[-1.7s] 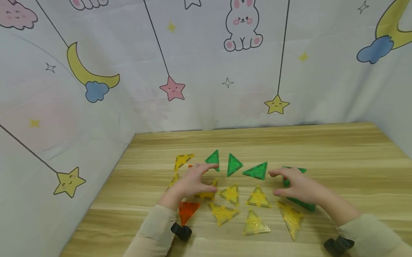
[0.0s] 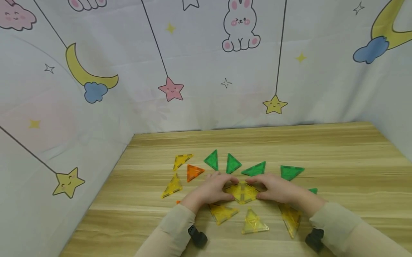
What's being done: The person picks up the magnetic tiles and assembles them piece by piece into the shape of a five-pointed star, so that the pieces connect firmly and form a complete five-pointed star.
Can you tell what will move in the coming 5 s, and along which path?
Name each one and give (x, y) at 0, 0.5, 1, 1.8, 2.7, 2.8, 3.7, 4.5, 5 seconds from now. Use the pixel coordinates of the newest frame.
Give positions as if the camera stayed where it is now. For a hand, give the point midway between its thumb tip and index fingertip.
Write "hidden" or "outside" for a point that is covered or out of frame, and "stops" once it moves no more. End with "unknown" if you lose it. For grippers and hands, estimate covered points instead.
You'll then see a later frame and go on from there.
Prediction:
yellow equilateral triangle tile: (236, 192) (237, 193) (237, 193) (237, 192) (240, 192) (240, 192) (234, 198) (222, 199) (219, 199)
yellow equilateral triangle tile: (251, 193) (251, 193) (250, 193) (250, 192) (251, 191) (251, 191) (246, 194) (234, 192) (231, 192)
left hand: (233, 189) (233, 189) (235, 191) (235, 190) (237, 190) (237, 189) (235, 186) (222, 184) (219, 186)

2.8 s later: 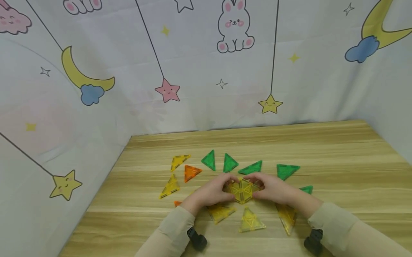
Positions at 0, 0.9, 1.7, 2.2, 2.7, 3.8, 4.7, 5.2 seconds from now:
yellow equilateral triangle tile: (237, 191) (231, 197) (219, 198) (216, 198) (216, 199) (214, 198) (213, 198) (212, 201)
yellow equilateral triangle tile: (247, 190) (242, 193) (231, 191) (227, 191) (227, 192) (227, 190) (225, 190) (223, 193)
yellow equilateral triangle tile: (251, 222) (251, 222) (250, 222) (250, 221) (251, 217) (240, 198) (237, 196) (236, 198)
yellow right triangle tile: (219, 213) (219, 213) (219, 213) (219, 213) (219, 213) (219, 213) (219, 213) (237, 219)
left hand: (234, 188) (232, 185) (219, 183) (216, 185) (215, 186) (215, 184) (213, 185) (212, 187)
right hand: (243, 185) (242, 188) (243, 215) (244, 217) (246, 213) (241, 189) (231, 219) (249, 220)

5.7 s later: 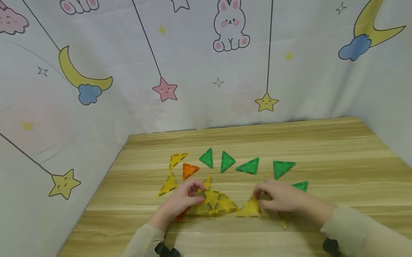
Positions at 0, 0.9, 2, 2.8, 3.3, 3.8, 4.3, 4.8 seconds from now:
yellow equilateral triangle tile: (201, 207) (210, 217) (220, 220) (222, 217) (222, 216) (222, 216) (222, 217) (222, 204)
yellow equilateral triangle tile: (212, 199) (222, 208) (233, 211) (235, 209) (236, 208) (236, 208) (236, 209) (237, 202)
yellow equilateral triangle tile: (225, 205) (236, 215) (247, 219) (248, 217) (250, 216) (250, 216) (249, 217) (248, 213)
yellow right triangle tile: (250, 209) (252, 191) (247, 186) stops
yellow right triangle tile: (207, 184) (207, 184) (207, 184) (207, 184) (205, 187) (215, 183) stops
orange triangle tile: (182, 213) (182, 213) (182, 213) (182, 213) (182, 213) (182, 213) (182, 205) (187, 208)
left hand: (202, 192) (211, 204) (221, 208) (220, 204) (205, 192) (212, 188) (190, 195) (189, 204)
right hand: (252, 199) (252, 185) (239, 208) (242, 209) (243, 208) (243, 209) (241, 210) (239, 205)

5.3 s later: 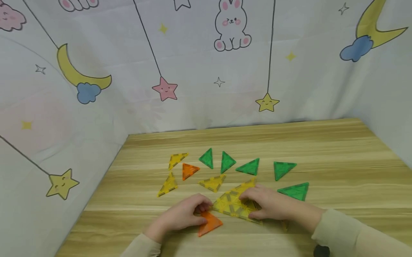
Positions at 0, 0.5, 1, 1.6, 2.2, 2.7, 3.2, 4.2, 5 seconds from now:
yellow equilateral triangle tile: (248, 213) (249, 214) (250, 213) (251, 213) (252, 212) (251, 212) (247, 210) (246, 210) (252, 223)
yellow right triangle tile: (245, 188) (244, 189) (244, 189) (243, 189) (242, 188) (255, 187) (253, 185) (257, 184) (257, 184)
orange triangle tile: (209, 223) (218, 220) (218, 224) (217, 223) (220, 221) (217, 225) (216, 224) (219, 225) (217, 219)
left hand: (206, 212) (215, 208) (232, 207) (229, 206) (232, 204) (226, 207) (220, 201) (193, 174) (188, 175)
right hand: (240, 206) (241, 200) (246, 192) (248, 189) (243, 190) (253, 186) (251, 185) (245, 202) (243, 210)

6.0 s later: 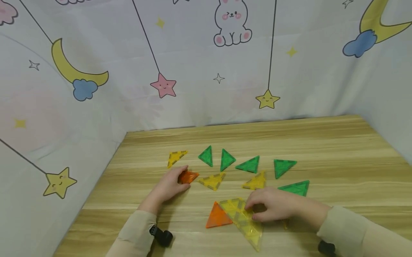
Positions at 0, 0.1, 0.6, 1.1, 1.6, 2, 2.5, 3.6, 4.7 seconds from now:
orange triangle tile: hidden hidden (217, 217) (218, 213) (221, 208) stops
orange triangle tile: (189, 177) (188, 177) (188, 187) (186, 193) (191, 203) (194, 210) (197, 211) (208, 221) (215, 226)
left hand: (186, 174) (186, 174) (188, 185) (185, 191) (190, 201) (193, 207) (196, 206) (202, 213) (207, 213)

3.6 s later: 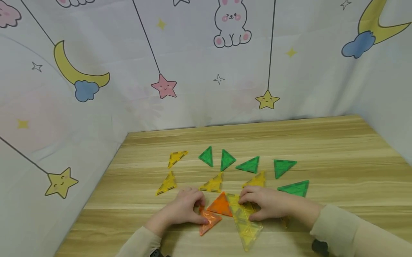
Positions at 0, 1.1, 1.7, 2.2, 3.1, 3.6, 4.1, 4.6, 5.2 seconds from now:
yellow right triangle tile: (168, 183) (168, 183) (168, 183) (168, 183) (168, 183) (168, 183) (168, 183) (168, 185) (178, 184)
orange triangle tile: (209, 221) (215, 225) (215, 228) (213, 229) (215, 231) stops
left hand: (203, 212) (207, 213) (210, 212) (210, 209) (212, 208) (213, 208) (211, 206) (176, 182) (180, 182)
right hand: (240, 210) (241, 209) (241, 209) (242, 211) (240, 212) (240, 212) (240, 212) (234, 199) (235, 197)

